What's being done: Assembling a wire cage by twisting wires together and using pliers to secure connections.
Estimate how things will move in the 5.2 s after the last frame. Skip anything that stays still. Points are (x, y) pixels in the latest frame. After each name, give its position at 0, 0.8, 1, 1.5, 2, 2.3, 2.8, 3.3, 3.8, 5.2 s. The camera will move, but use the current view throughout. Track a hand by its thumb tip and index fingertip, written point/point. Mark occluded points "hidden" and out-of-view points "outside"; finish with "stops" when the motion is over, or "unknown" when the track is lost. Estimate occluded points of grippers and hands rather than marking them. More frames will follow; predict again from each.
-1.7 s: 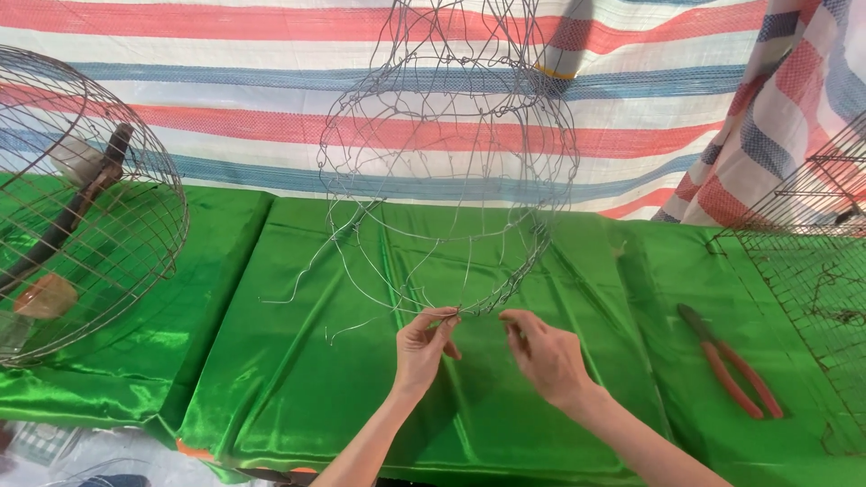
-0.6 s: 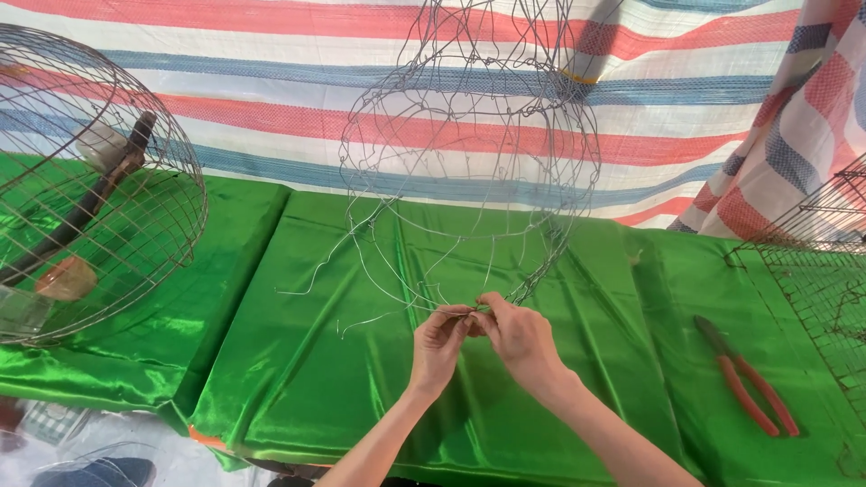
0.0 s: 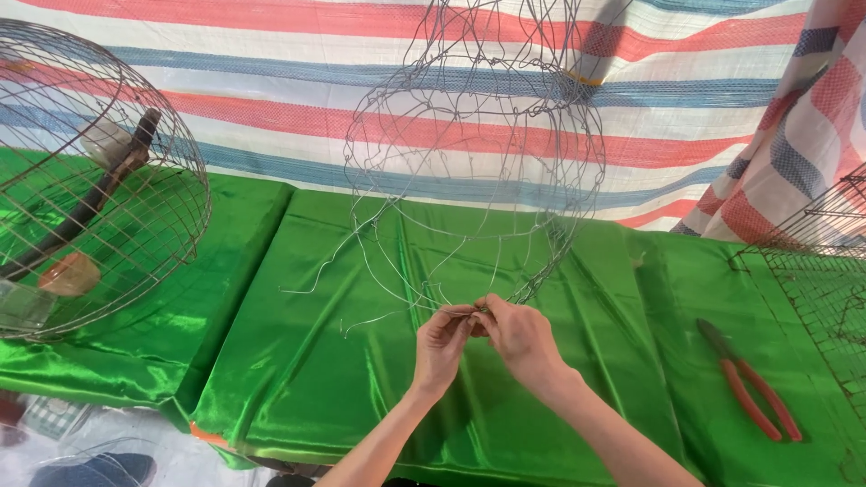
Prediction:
left hand: (476, 320)/(478, 311) (466, 349)/(471, 337) (430, 332)/(435, 325) (352, 309)/(351, 283) (371, 262)/(369, 237) (369, 260)/(370, 238) (372, 247)/(378, 244) (367, 244)/(388, 245) (388, 265)/(386, 250) (443, 286)/(435, 268)
right hand: (480, 317)/(479, 317) (480, 311)/(481, 318) (479, 311)/(481, 317) (482, 318)/(487, 317) (480, 318)/(483, 314) (479, 317)/(483, 311) (487, 293)/(492, 297) (487, 289)/(491, 293) (487, 295)/(489, 299) (480, 298)/(484, 300)

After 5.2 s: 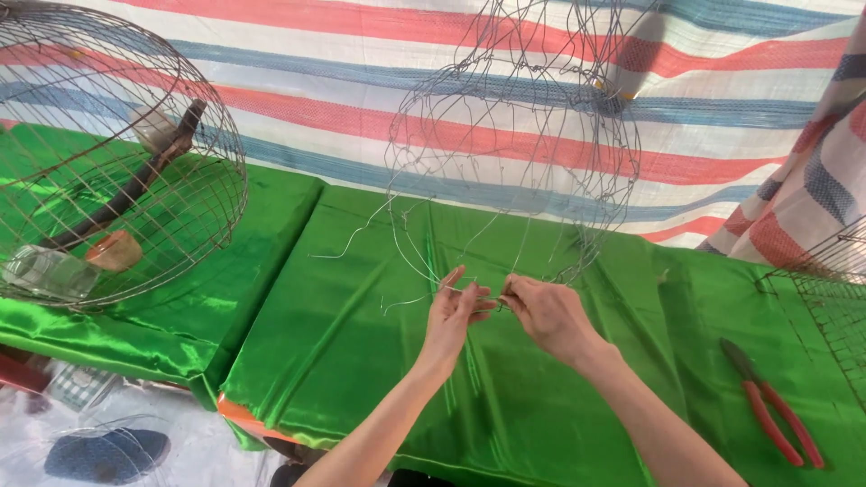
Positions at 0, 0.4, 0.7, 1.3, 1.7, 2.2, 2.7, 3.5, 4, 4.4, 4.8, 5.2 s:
left hand: (472, 286)/(463, 269) (467, 291)/(458, 266) (467, 292)/(459, 267) (480, 293)/(480, 289) (486, 292)/(485, 286) (484, 292)/(483, 285) (486, 291)/(484, 287) (484, 293)/(480, 285) (482, 292)/(478, 283) (481, 291)/(477, 280) (482, 282)/(478, 266) (490, 300)/(490, 292)
right hand: (507, 300)/(511, 303) (502, 303)/(507, 304) (504, 303)/(507, 302) (512, 292)/(512, 297) (510, 292)/(513, 295) (512, 301)/(509, 293) (508, 301)/(503, 279) (506, 299)/(500, 290) (508, 296)/(503, 289) (507, 296)/(506, 300) stops

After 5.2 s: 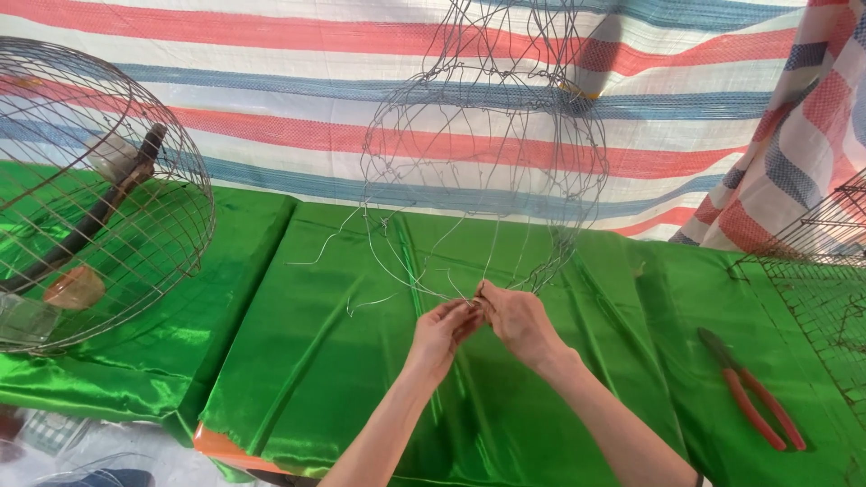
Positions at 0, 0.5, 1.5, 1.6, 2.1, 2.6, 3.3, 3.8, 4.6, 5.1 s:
left hand: (466, 308)/(466, 300) (465, 290)/(471, 301) (464, 290)/(470, 299) (465, 289)/(469, 298) (475, 309)/(470, 293) (469, 303)/(465, 291) (466, 300)/(461, 284) (469, 307)/(466, 290) (464, 300)/(457, 299) (462, 308)/(453, 288)

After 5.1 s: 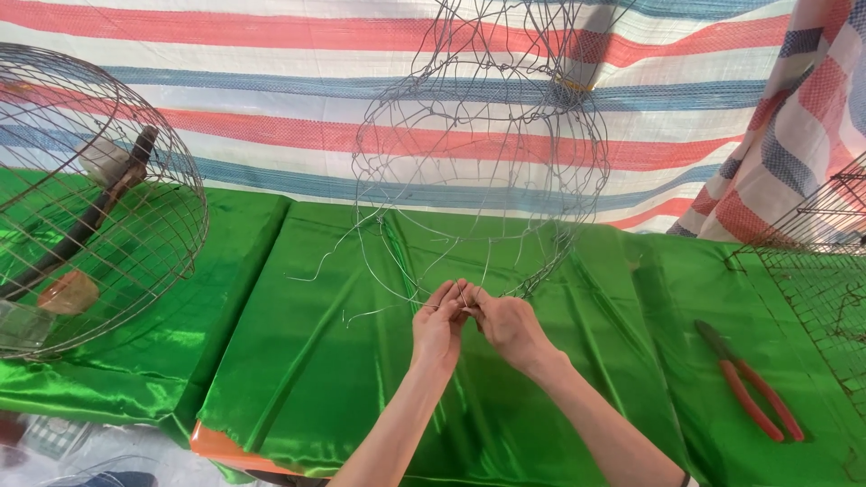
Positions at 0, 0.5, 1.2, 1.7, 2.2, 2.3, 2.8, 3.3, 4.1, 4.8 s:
left hand: (457, 306)/(448, 285) (454, 300)/(453, 272) (456, 294)/(458, 278) (448, 311)/(437, 264) (460, 277)/(471, 271) (459, 282)/(473, 275) (458, 337)/(465, 323) (426, 343)/(440, 337) (464, 332)/(462, 301) (471, 337)/(455, 299)

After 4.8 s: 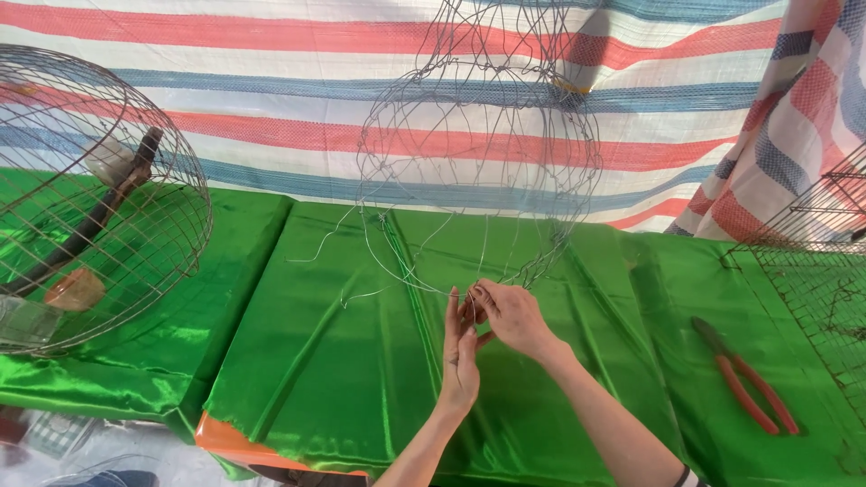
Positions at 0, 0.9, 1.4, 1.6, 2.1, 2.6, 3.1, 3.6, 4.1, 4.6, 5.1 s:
left hand: (469, 329)/(454, 292) (464, 310)/(470, 292) (462, 308)/(460, 292) (463, 307)/(459, 292) (461, 306)/(459, 288) (464, 308)/(458, 287) (465, 310)/(456, 289) (464, 307)/(454, 288) (463, 305)/(452, 287) (452, 308)/(444, 298) (445, 311)/(457, 303)
right hand: (475, 295)/(474, 309) (471, 293)/(474, 289) (470, 292)/(474, 286) (473, 291)/(477, 285) (502, 312)/(496, 300) (479, 304)/(486, 304) (458, 304)/(462, 301) (493, 302)/(493, 294) (485, 297)/(493, 283) (478, 284)/(480, 278) (488, 297)/(496, 277)

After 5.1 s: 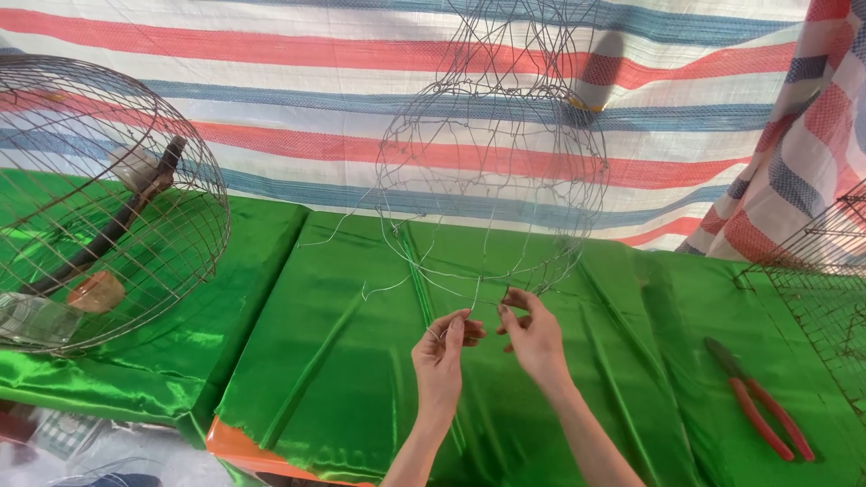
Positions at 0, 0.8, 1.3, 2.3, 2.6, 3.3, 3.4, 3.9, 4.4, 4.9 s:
left hand: (459, 323)/(471, 315) (464, 335)/(472, 324) (464, 332)/(474, 324) (459, 333)/(461, 319) (479, 318)/(481, 309) (477, 326)/(479, 303) (477, 325)/(484, 307) (464, 303)/(494, 309) (474, 305)/(479, 321) (480, 307)/(486, 313)
right hand: (501, 310)/(509, 291) (477, 276)/(478, 298) (481, 275)/(479, 297) (471, 287)/(475, 305) (472, 282)/(476, 299) (468, 284)/(474, 307) (468, 283)/(474, 308) (475, 283)/(474, 302) (473, 280)/(475, 295) (472, 274)/(473, 295)

